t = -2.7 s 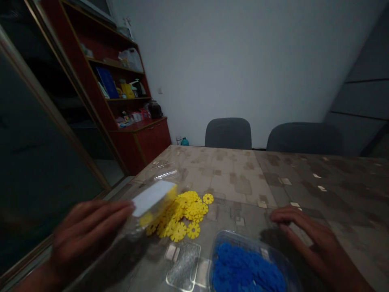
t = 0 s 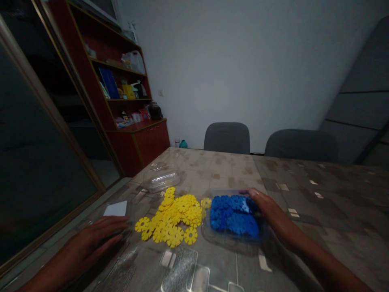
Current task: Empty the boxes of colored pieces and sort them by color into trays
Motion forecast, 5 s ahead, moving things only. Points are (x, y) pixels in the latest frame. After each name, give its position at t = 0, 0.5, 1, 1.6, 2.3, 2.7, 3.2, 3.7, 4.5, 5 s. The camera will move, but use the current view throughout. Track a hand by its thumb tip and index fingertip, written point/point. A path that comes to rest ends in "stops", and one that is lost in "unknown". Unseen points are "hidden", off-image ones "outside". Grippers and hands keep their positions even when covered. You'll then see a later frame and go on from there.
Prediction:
clear plastic box for blue pieces: (232, 217) (201, 186) (194, 185) (192, 200) (211, 202) (210, 183) (197, 175) (191, 174) stops
bunch of blue flower-shaped pieces: (234, 216) (202, 185) (194, 189) (184, 215) (183, 210) stops
empty clear plastic box: (163, 178) (163, 178) (163, 178) (163, 178) (163, 178) (168, 174) (168, 168) (164, 163) (159, 171) (159, 171)
left hand: (118, 237)/(132, 229) (104, 232)/(116, 224) (128, 225)/(133, 219) (166, 214)/(164, 199) (175, 194)/(178, 180) (166, 181)/(166, 176) (168, 174)/(168, 169) (169, 172)/(167, 168) (234, 222)/(243, 222) outside
right hand: (249, 190)/(238, 195) (211, 170)/(208, 167) (210, 170)/(207, 169) (194, 191)/(193, 178) (231, 182)/(224, 190) (222, 172)/(223, 173) (207, 167)/(208, 164) (200, 173)/(201, 167) (345, 239)/(329, 236) outside

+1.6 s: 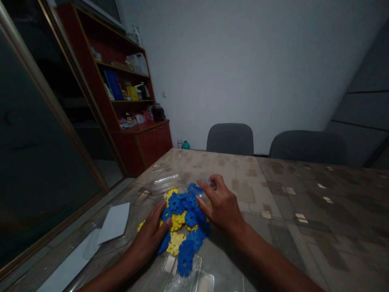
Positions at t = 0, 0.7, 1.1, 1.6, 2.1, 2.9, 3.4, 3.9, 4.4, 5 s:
clear plastic box for blue pieces: (196, 203) (215, 204) (213, 184) (200, 176) (194, 175) stops
empty clear plastic box: (166, 180) (166, 180) (171, 175) (170, 169) (167, 164) (162, 172) stops
bunch of lime green lattice pieces: hidden hidden hidden hidden hidden outside outside outside outside (238, 291)
left hand: (168, 216)/(167, 201) (178, 195)/(181, 181) (169, 182)/(169, 177) (171, 175)/(171, 170) (171, 173)/(170, 168) (239, 226)/(248, 226) outside unknown
right hand: (198, 194)/(196, 180) (236, 184)/(228, 192) (226, 173)/(226, 174) (210, 168)/(212, 165) (203, 174)/(204, 168) (359, 248)/(341, 243) outside outside (307, 276)/(297, 283) (250, 255)/(251, 265)

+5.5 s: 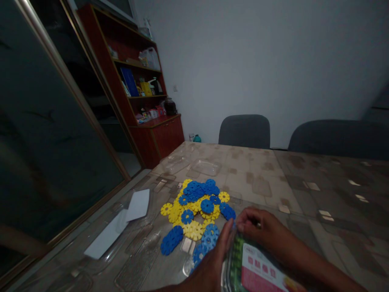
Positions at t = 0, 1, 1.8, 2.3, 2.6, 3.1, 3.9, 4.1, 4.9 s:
clear lid with pink and white label: (263, 269) (260, 271) (259, 268) (262, 269) (261, 270) (268, 273) (273, 275) (269, 270) (267, 277)
clear plastic box for lime green pieces: (252, 277) (252, 275) (252, 272) (255, 273) (253, 274) (259, 278) (264, 279) (260, 273) (259, 281)
left hand: outside/(230, 219) (249, 268)/(235, 219) (246, 260)/(236, 222) (244, 268)/(231, 221) (241, 268)/(229, 222) (244, 268)/(234, 228) outside/(243, 235) (238, 272)/(239, 234) (253, 283)/(242, 235)
right hand: (237, 225)/(240, 232) (238, 225)/(241, 236) (239, 237)/(241, 239) (241, 241)/(245, 241) (239, 242)/(244, 239) (250, 246)/(261, 247) (242, 240)/(246, 240) (234, 237)/(240, 237) (232, 232)/(244, 240)

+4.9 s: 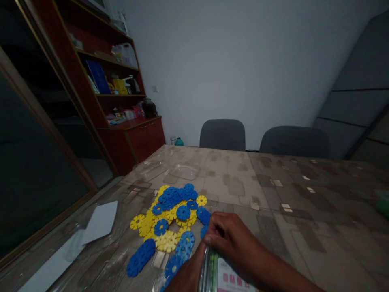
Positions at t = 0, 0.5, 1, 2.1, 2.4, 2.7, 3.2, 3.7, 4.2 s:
clear lid with pink and white label: (233, 277) (244, 280) (248, 281) (237, 282) (236, 283) (235, 284) (234, 288) (234, 291) (224, 289)
clear plastic box for lime green pieces: (227, 282) (239, 287) (244, 288) (235, 289) (234, 291) (233, 291) outside outside outside
bunch of lime green lattice pieces: (214, 271) (219, 269) (233, 268) (226, 267) (225, 268) (224, 269) (223, 273) (222, 279) (206, 278)
left hand: (225, 284)/(218, 236) outside/(225, 237) (215, 258)/(216, 251) (204, 259)/(208, 253) (200, 255)/(205, 254) (200, 254)/(205, 256) (199, 260)/(202, 257) (204, 273)/(202, 260) outside/(193, 224)
right hand: (205, 237)/(216, 243) (211, 236)/(217, 240) (250, 258)/(251, 259) (237, 255)/(240, 256) (235, 256)/(238, 257) (235, 256)/(237, 255) (233, 260)/(235, 259) (232, 263)/(235, 262) (209, 255)/(203, 261)

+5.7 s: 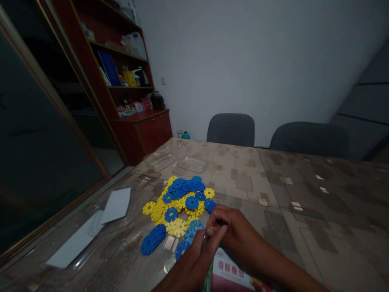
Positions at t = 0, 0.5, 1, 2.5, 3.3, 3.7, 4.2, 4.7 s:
clear lid with pink and white label: (235, 272) (239, 267) (244, 268) (257, 199) (256, 214) (253, 206) (252, 203) (260, 183)
clear plastic box for lime green pieces: (230, 280) (232, 273) (235, 273) (234, 265) (206, 231) (180, 193) (180, 191) (200, 198)
bunch of lime green lattice pieces: (208, 277) (213, 262) (215, 261) (232, 269) (207, 228) (180, 192) (188, 204) (199, 235)
left hand: outside/(223, 229) (225, 281)/(214, 219) unknown
right hand: (209, 230)/(212, 239) (215, 226)/(215, 232) (225, 232)/(217, 230) (273, 190)/(275, 200) (267, 203)/(261, 202) (267, 201)/(262, 198) (265, 201)/(263, 199) (274, 193)/(278, 194)

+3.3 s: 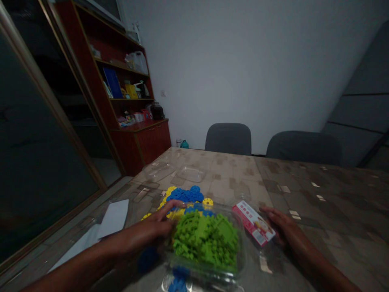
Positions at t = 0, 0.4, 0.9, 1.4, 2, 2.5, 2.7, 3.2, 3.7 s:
clear lid with pink and white label: (254, 224) (251, 216) (251, 213) (257, 193) (204, 190) (112, 188) (113, 213) (120, 218) (122, 214)
clear plastic box for lime green pieces: (205, 243) (179, 204) (179, 202) (199, 209) (203, 201) (197, 196) (205, 192) (215, 175) (191, 200)
bunch of lime green lattice pieces: (205, 240) (179, 202) (186, 215) (198, 246) stops
left hand: (177, 230)/(186, 206) (164, 198)/(168, 179) (160, 209)/(172, 188) (183, 200)/(182, 182) (181, 191)/(188, 188) (84, 211)/(95, 197) (84, 239)/(102, 226) (103, 259)/(117, 232) (170, 209)/(178, 203)
right hand: (265, 213)/(260, 212) (265, 210)/(261, 207) (263, 210)/(261, 208) (270, 202)/(276, 203) (229, 199)/(223, 195) (219, 198)/(217, 202) (227, 193)/(223, 195) (232, 181)/(228, 183) (213, 195)/(208, 197)

